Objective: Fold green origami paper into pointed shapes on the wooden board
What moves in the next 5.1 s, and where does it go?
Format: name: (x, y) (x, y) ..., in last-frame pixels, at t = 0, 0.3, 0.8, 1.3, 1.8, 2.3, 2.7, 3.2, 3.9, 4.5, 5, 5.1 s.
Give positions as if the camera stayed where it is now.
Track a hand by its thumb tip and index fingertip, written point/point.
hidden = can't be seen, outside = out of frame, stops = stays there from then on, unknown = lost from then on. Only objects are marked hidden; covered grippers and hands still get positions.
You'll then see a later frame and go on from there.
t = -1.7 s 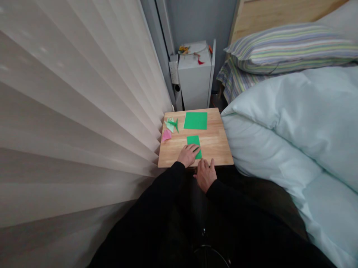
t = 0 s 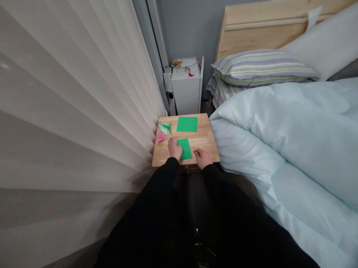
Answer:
right hand: (195, 154)/(193, 154) (189, 151)/(192, 148) (187, 145)/(187, 146) (186, 145)/(189, 142) (192, 139)/(196, 146) (191, 144)/(192, 144) (191, 143)/(192, 146) (189, 143)/(192, 148) (189, 145)/(192, 150) (192, 140)/(194, 143) stops

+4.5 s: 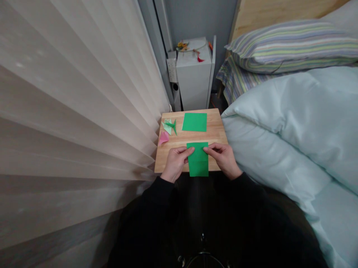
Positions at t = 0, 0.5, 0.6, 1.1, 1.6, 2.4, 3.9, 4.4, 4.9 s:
green origami paper: (198, 159) (197, 160) (197, 160) (199, 157) (199, 154) (202, 149) (199, 152) (199, 157) (198, 161)
left hand: (197, 148)/(195, 153) (197, 149)/(194, 154) (196, 148)/(194, 154) (201, 149)/(196, 150) (201, 149)/(205, 149) (199, 149)/(200, 150) (194, 151)/(194, 150) (189, 154)/(193, 149) (190, 152)/(194, 150)
right hand: (203, 149)/(205, 151) (203, 149)/(204, 152) (203, 149)/(204, 153) (201, 150)/(206, 158) (203, 148)/(207, 142) (206, 145)/(211, 153) (205, 150)/(203, 147) (212, 148)/(209, 149) (207, 152)/(208, 151)

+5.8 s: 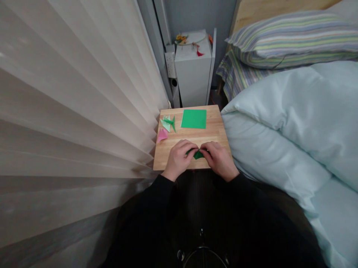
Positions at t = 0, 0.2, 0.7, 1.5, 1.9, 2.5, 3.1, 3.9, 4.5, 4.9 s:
green origami paper: (198, 154) (198, 153) (199, 155) (204, 155) (205, 156) (201, 152) (201, 152) (199, 159) (207, 157) (206, 156)
left hand: (197, 149)/(199, 150) (197, 148)/(199, 150) (198, 149)/(200, 150) (200, 148)/(205, 148) (203, 150)/(202, 147) (196, 144)/(196, 143) (195, 143)/(197, 144) (199, 151)/(199, 150) (205, 156)/(202, 156) (204, 153)/(201, 154)
right hand: (201, 151)/(200, 153) (201, 150)/(201, 154) (202, 151)/(200, 154) (203, 148)/(202, 151) (203, 146)/(206, 140) (206, 144)/(207, 147) (206, 145)/(207, 147) (201, 150)/(203, 153) (203, 151)/(205, 152) (205, 148)/(206, 148)

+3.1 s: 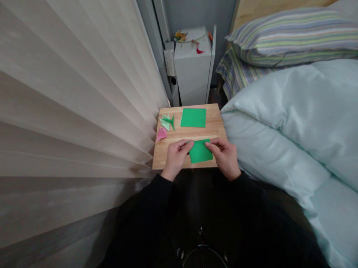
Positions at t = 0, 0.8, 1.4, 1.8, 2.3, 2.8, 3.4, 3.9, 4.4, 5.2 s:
green origami paper: (200, 151) (199, 158) (206, 156) (205, 155) (203, 154) (202, 153) (204, 155) (205, 155) stops
left hand: (195, 142)/(196, 143) (198, 150)/(199, 149) (204, 155)/(202, 155) (204, 152)/(200, 153) (200, 150)/(199, 147) (196, 149)/(199, 149) (199, 150)/(201, 151) (200, 149)/(199, 147) stops
right hand: (205, 144)/(206, 146) (201, 149)/(203, 152) (202, 151)/(205, 151) (204, 147)/(206, 147) (203, 147)/(206, 142) (206, 145)/(205, 148) (203, 148)/(204, 151) stops

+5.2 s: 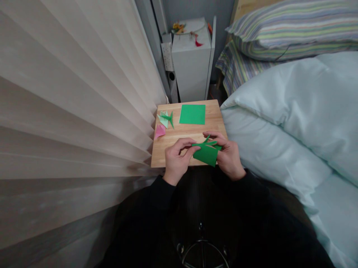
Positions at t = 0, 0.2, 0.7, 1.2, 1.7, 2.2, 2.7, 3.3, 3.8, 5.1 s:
green origami paper: (206, 153) (207, 153) (207, 153) (207, 154) (204, 151) (208, 154) (206, 155) (205, 156) (206, 158) (202, 163)
left hand: (199, 146)/(196, 144) (200, 146)/(196, 143) (200, 146)/(200, 143) (200, 146)/(200, 142) (196, 145)/(195, 142) (201, 149)/(202, 146) (202, 152)/(202, 153) (200, 149)/(201, 152) (202, 154)/(202, 156) (205, 155)/(204, 159)
right hand: (203, 147)/(204, 148) (204, 147)/(204, 148) (205, 147)/(208, 148) (206, 145)/(212, 149) (212, 139)/(213, 140) (207, 145)/(208, 148) (200, 152)/(201, 157) (200, 155)/(200, 159) (199, 156)/(199, 159) (205, 158)/(197, 156)

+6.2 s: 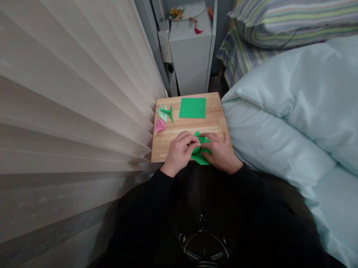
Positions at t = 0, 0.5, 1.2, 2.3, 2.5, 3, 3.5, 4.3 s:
green origami paper: (200, 151) (198, 139) (200, 136) (194, 132) (194, 132) (196, 148) (194, 156) (199, 163)
left hand: (198, 142)/(199, 146) (183, 132)/(183, 135) (189, 138)/(183, 127) (187, 131)/(187, 127) (186, 130)/(186, 127) (198, 140)/(196, 139) stops
right hand: (204, 151)/(199, 150) (205, 138)/(212, 131) (210, 134)/(216, 128) (213, 132)/(217, 128) (212, 131)/(216, 127) (199, 141)/(197, 138) (196, 146)/(194, 149) (195, 145)/(196, 147)

